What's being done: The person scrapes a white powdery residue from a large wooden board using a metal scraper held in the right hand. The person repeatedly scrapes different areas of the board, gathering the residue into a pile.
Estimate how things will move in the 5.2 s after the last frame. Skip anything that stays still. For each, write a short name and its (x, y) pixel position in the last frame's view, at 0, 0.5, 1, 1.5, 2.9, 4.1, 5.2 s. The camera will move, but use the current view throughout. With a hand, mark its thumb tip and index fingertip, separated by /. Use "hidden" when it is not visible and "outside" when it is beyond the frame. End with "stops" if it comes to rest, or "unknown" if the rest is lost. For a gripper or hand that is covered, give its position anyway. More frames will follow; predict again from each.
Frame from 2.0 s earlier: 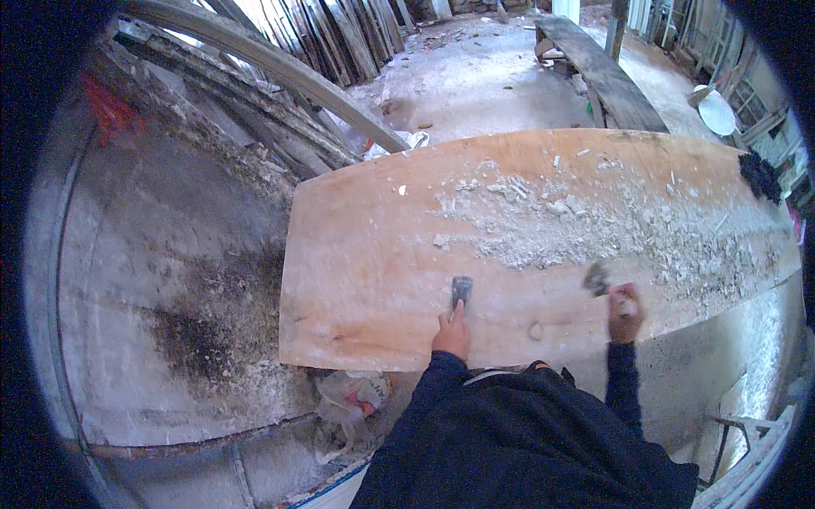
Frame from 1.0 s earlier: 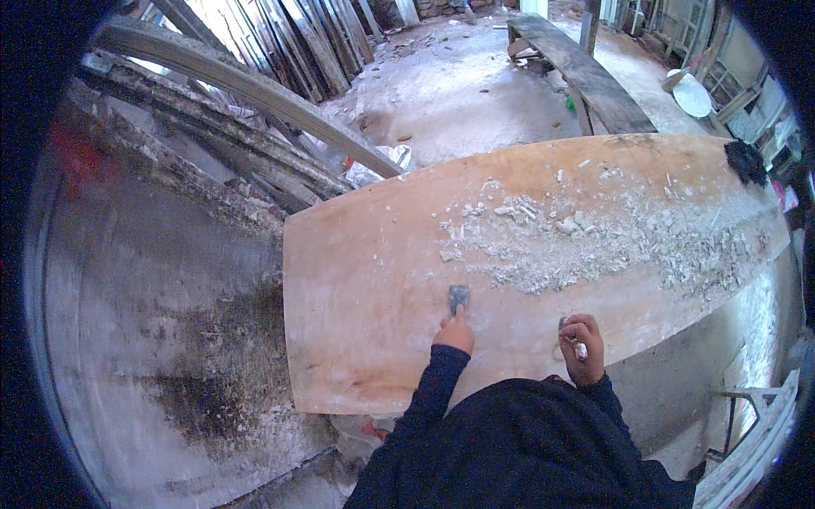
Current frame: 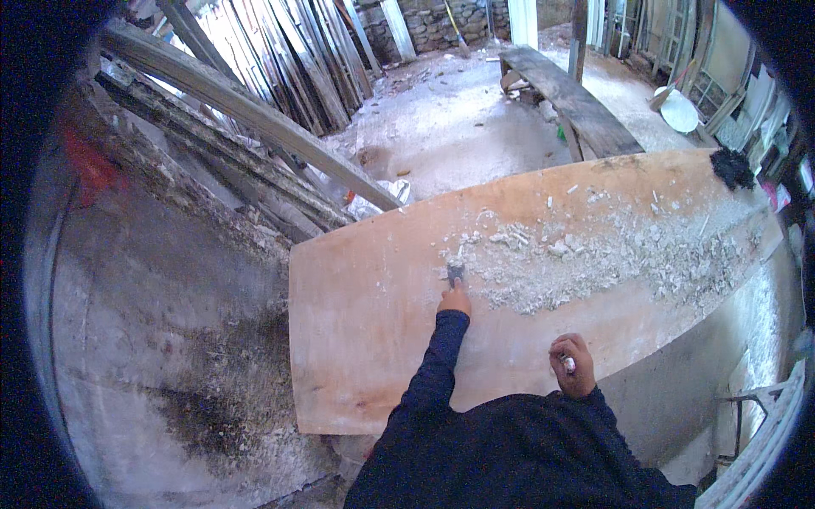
metal scraper: (456, 276) (450, 303) (452, 270) (451, 266) (401, 378) (432, 324) (412, 314)
paintbrush with pale handle: (567, 361) (569, 368) (552, 358) (549, 352) (487, 277) (525, 335) (501, 330)
left hand: (460, 293)/(455, 282) (455, 318)/(451, 303) (455, 283)/(452, 274) (455, 280)/(451, 274) (408, 402)/(397, 385) (438, 340)/(435, 326) (417, 328)/(415, 319)
right hand: (555, 356)/(556, 351) (560, 368)/(563, 360) (540, 357)/(540, 351) (536, 352)/(537, 344) (489, 267)/(492, 268) (532, 331)/(535, 335) (506, 328)/(511, 330)

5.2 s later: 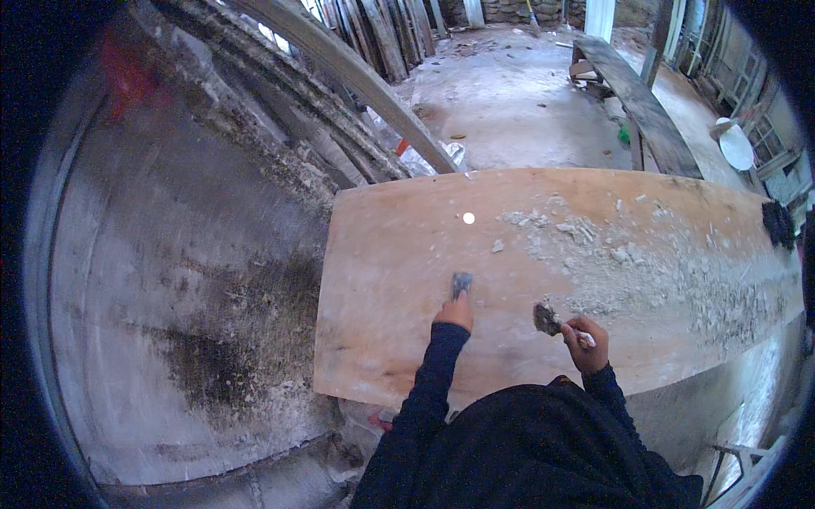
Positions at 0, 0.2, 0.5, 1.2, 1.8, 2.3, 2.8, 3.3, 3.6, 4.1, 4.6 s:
metal scraper: (461, 288) (461, 300) (460, 291) (457, 293) (454, 290) (455, 294) (439, 307) (436, 283) (431, 262) stops
left hand: (465, 303)/(462, 293) (466, 320)/(462, 307) (466, 313)/(463, 298) (461, 317)/(457, 299) (461, 316)/(456, 298) (461, 316)/(456, 300) (446, 327)/(441, 308) (445, 299)/(437, 286) (440, 281)/(434, 273) (439, 276)/(433, 266) (437, 277)/(433, 265)
right hand: (565, 326)/(569, 329) (569, 329)/(572, 332) (562, 330)/(566, 332) (562, 333)/(567, 334) (561, 336)/(566, 337) (555, 339)/(560, 339) stops

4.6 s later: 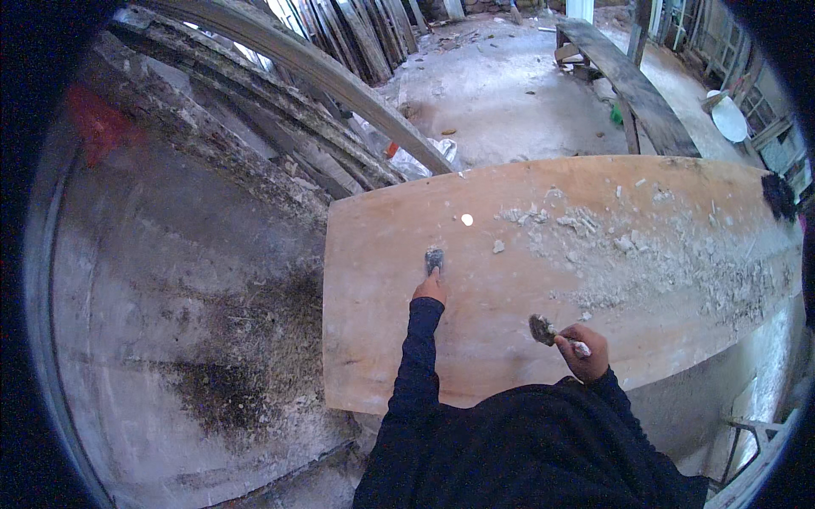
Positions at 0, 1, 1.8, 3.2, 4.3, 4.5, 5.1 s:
metal scraper: (433, 263) (444, 340) (424, 348) (426, 288) (443, 256) (447, 281) (448, 256)
paintbrush with pale handle: (555, 337) (465, 301) (591, 250) (573, 298) (556, 305) stops
left hand: (441, 282)/(436, 269) (446, 365)/(437, 347) (428, 373)/(414, 355) (427, 305)/(426, 294) (448, 272)/(444, 264) (450, 295)/(446, 286) (450, 271)/(448, 263)
right hand: (559, 339)/(565, 338) (467, 304)/(474, 298) (590, 246)/(593, 247) (580, 299)/(585, 300) (561, 307)/(568, 307) stops

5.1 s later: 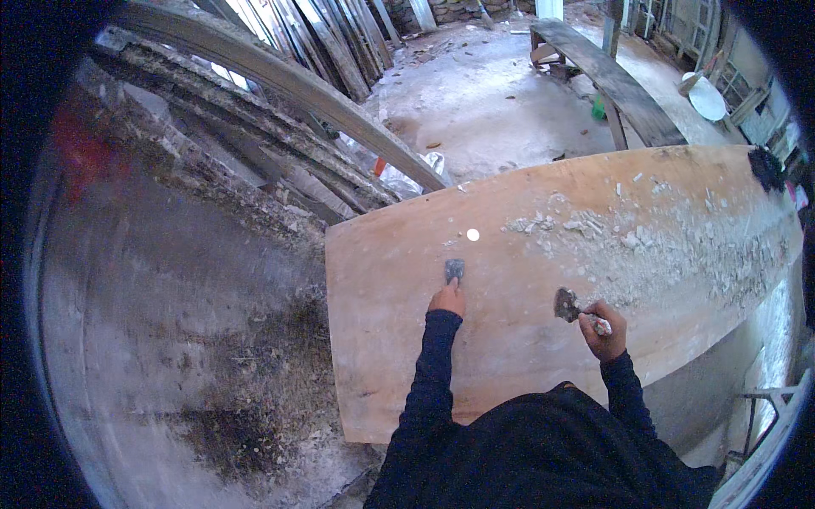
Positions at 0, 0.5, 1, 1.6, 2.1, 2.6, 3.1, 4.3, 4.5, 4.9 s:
metal scraper: (455, 274) (449, 254) (384, 359) (375, 378) (355, 395) (372, 374) (409, 337) (516, 379) (521, 367) (521, 364)
paintbrush with pale handle: (579, 312) (571, 309) (413, 330) (605, 263) (405, 365) (614, 287) (486, 356) (630, 339) (622, 344) (610, 347)
left hand: (458, 289)/(455, 281) (454, 270)/(450, 262) (393, 384)/(374, 371) (387, 397)/(363, 390) (373, 416)/(367, 422) (383, 397)/(372, 403) (412, 365)/(397, 369) (510, 403)/(513, 387) (512, 397)/(514, 380) (510, 392)/(514, 375)
right hand: (584, 316)/(590, 314) (573, 313)/(581, 312) (417, 325)/(422, 320) (610, 256)/(616, 259) (407, 362)/(414, 357) (616, 284)/(625, 285) (491, 356)/(498, 352) (633, 338)/(641, 340) (625, 344)/(633, 345) (612, 348)/(621, 348)

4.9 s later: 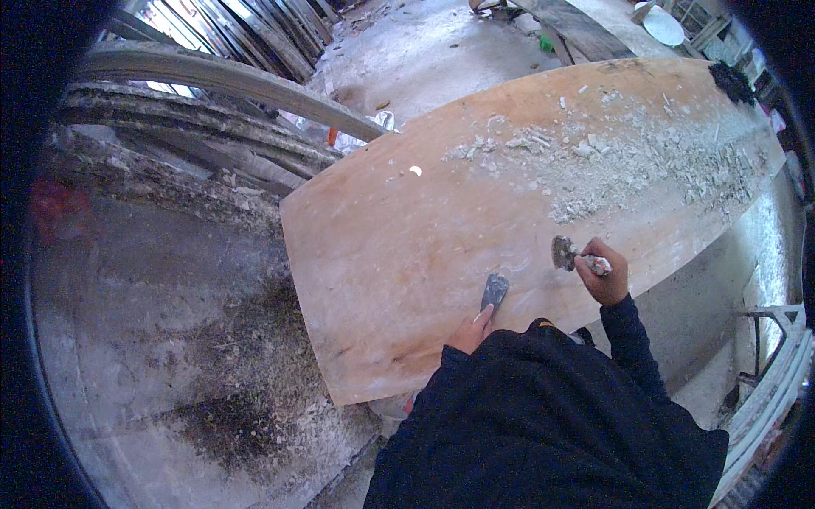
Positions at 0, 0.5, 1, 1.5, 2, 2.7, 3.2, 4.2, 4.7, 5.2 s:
metal scraper: (493, 295) (488, 281) (496, 273) (498, 283) (504, 288) (449, 337) (431, 346) (421, 307) (421, 282) (421, 291)
paintbrush with pale handle: (577, 257) (567, 256) (563, 255) (570, 258) (576, 255) (490, 277) (586, 227) (490, 152) (406, 200) (536, 163)
left hand: (486, 326)/(488, 307) (487, 310)/(484, 294) (490, 297)/(490, 285) (489, 305)/(493, 292) (488, 310)/(496, 296) (436, 357)/(441, 339) (419, 367)/(415, 347) (416, 332)/(410, 316) (418, 309)/(408, 290) (418, 316)/(409, 299)
right hand: (580, 258)/(590, 257) (570, 258)/(581, 257) (565, 257)/(576, 255) (573, 260)/(583, 260) (578, 257)/(587, 257) (495, 278)/(501, 277) (586, 218)/(595, 220) (493, 143)/(501, 144) (407, 200)/(415, 197) (537, 151)/(544, 148)

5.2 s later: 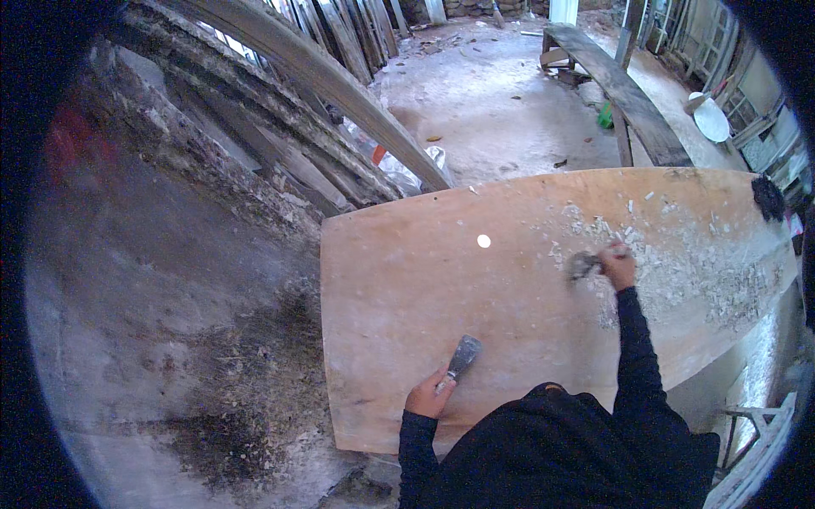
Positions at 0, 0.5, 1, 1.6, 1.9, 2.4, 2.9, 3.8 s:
metal scraper: (460, 361) (458, 359) (467, 346) (486, 297) (486, 291) (493, 312) (513, 279) (538, 270)
paintbrush with pale handle: (595, 261) (429, 306) (619, 274) (621, 320) (622, 320) (622, 325) (622, 321) (617, 318)
left hand: (452, 385)/(445, 365) (451, 384)/(444, 366) (460, 368)/(454, 349) (489, 314)/(483, 302) (490, 308)/(484, 299) (492, 333)/(489, 321) (507, 296)/(505, 285) (536, 286)/(531, 277)
right hand: (600, 251)/(605, 248) (431, 307)/(439, 302) (626, 266)/(629, 268) (627, 314)/(631, 322) (626, 314)/(631, 321) (627, 319)/(631, 324) (626, 317)/(630, 323) (619, 316)/(625, 320)

